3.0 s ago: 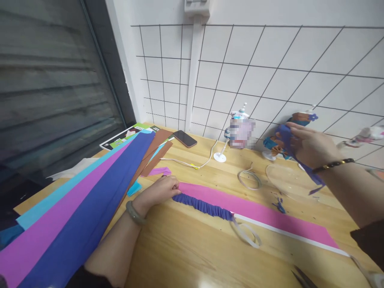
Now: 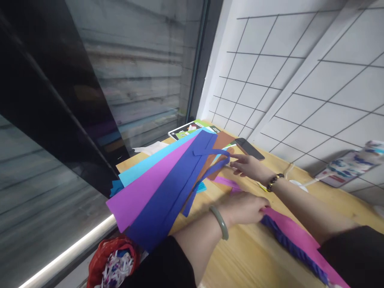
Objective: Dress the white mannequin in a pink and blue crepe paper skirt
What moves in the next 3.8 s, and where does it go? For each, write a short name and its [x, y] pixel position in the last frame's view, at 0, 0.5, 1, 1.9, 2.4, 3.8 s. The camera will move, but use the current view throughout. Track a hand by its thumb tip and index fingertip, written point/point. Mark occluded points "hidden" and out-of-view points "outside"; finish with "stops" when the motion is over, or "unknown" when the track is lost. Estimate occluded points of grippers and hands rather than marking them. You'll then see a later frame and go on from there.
pink crepe strip with blue ruffle: [303, 243] [343, 261] [376, 279] outside [364, 274] outside
left hand: [265, 213]/[266, 214] [267, 208]/[272, 203] [268, 207]/[267, 195] [267, 207]/[261, 204] [263, 205]/[259, 205] [267, 210]/[259, 210]
right hand: [231, 163]/[227, 157] [342, 249]/[322, 234] [378, 287]/[360, 261] outside outside outside/[374, 283]

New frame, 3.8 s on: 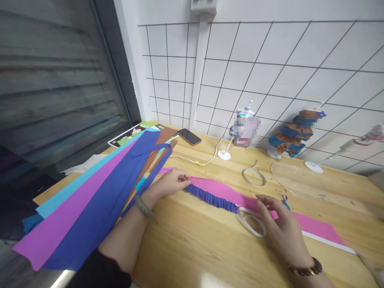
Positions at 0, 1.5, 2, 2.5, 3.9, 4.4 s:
small white mannequin with blue paper specks: [238, 126] [238, 124] [225, 159] [211, 168] [229, 193] [232, 195]
left hand: [192, 182]/[189, 185] [190, 170]/[184, 178] [191, 178]/[207, 182] [211, 195]/[211, 202] [223, 219]/[213, 222] [221, 221]/[216, 221]
right hand: [258, 203]/[257, 201] [232, 123]/[236, 129] [219, 150]/[224, 162] [226, 170]/[221, 173] [240, 212]/[233, 206] [239, 212]/[235, 209]

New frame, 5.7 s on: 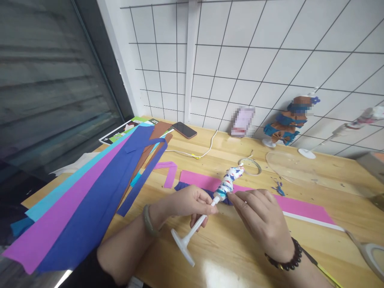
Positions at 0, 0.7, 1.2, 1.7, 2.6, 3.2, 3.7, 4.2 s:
small white mannequin with blue paper specks: [226, 184] [227, 178] [228, 175] [222, 167] [224, 169] [214, 159] stops
left hand: [220, 211]/[211, 218] [221, 206]/[214, 209] [221, 205]/[213, 206] [218, 196]/[210, 200] [218, 199]/[210, 200] [212, 188]/[206, 190] [213, 187]/[204, 188] [211, 184]/[213, 192]
right hand: [239, 206]/[229, 196] [232, 201]/[230, 200] [231, 196]/[231, 195] [229, 199]/[228, 201] [229, 198]/[228, 203] [284, 188]/[286, 197] [302, 196]/[304, 202] [243, 196]/[243, 198]

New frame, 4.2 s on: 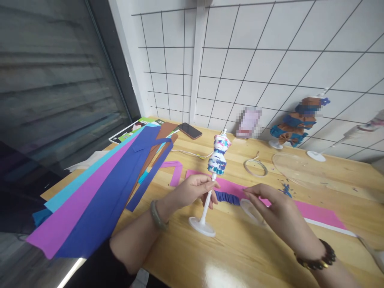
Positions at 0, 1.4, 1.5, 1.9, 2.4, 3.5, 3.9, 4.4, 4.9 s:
left hand: [217, 182]/[219, 191] [218, 189]/[215, 200] [219, 190]/[216, 201] [219, 191]/[217, 200] [218, 190]/[216, 200] [218, 190]/[218, 196] [221, 192]/[216, 202] [221, 194]/[216, 207] [218, 187]/[216, 197]
right hand: [249, 196]/[248, 198] [227, 182]/[223, 179] [227, 182]/[224, 180] [227, 182]/[225, 185] [226, 181]/[225, 179] [225, 182]/[224, 182] [224, 181]/[224, 180] [225, 182]/[224, 185] [232, 180]/[229, 182]

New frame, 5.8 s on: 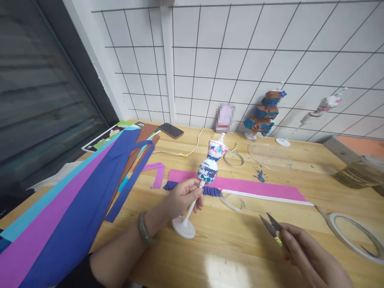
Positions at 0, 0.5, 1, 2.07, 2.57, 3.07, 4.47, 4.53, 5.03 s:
small white mannequin with blue paper specks: [211, 165] [219, 187] [233, 226] [228, 228] [229, 228] [227, 228] stops
black and yellow snips: [246, 214] [232, 205] [241, 241] [236, 238] [235, 239] [234, 238] [235, 230] [236, 230] [241, 237]
left hand: [205, 189]/[203, 191] [208, 206]/[209, 211] [211, 239]/[207, 248] [210, 244]/[196, 245] [209, 244]/[196, 245] [209, 243]/[195, 244] [208, 242]/[195, 243] stops

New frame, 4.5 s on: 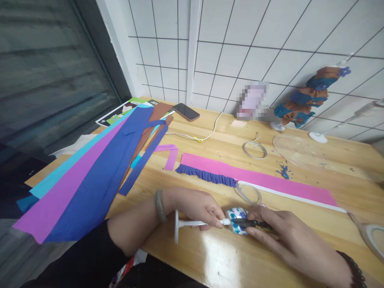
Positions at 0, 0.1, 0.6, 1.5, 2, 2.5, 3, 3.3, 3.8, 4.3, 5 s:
small white mannequin with blue paper specks: [242, 220] [242, 220] [243, 219] [250, 200] [241, 215] [245, 227] [242, 235] [249, 234] [244, 240] [251, 236] [253, 240]
black and yellow snips: [253, 224] [253, 224] [262, 234] [263, 247] [263, 247] [263, 247] hidden hidden hidden hidden hidden
left hand: [222, 231]/[208, 229] [221, 230]/[209, 229] [222, 229]/[210, 228] [230, 219]/[232, 218] [227, 232]/[222, 230] [229, 238]/[222, 238] [226, 245]/[226, 241] [227, 243]/[229, 239] [226, 250]/[227, 240] [227, 245]/[232, 243] [231, 247]/[232, 244]
right hand: [252, 229]/[248, 224] [251, 229]/[248, 224] [261, 243]/[254, 224] [266, 233]/[242, 215] [259, 236]/[238, 222] [247, 227]/[234, 224] [242, 223]/[234, 227] [243, 221]/[240, 232] [248, 234]/[233, 232] [241, 212]/[242, 223] [239, 215]/[246, 233]

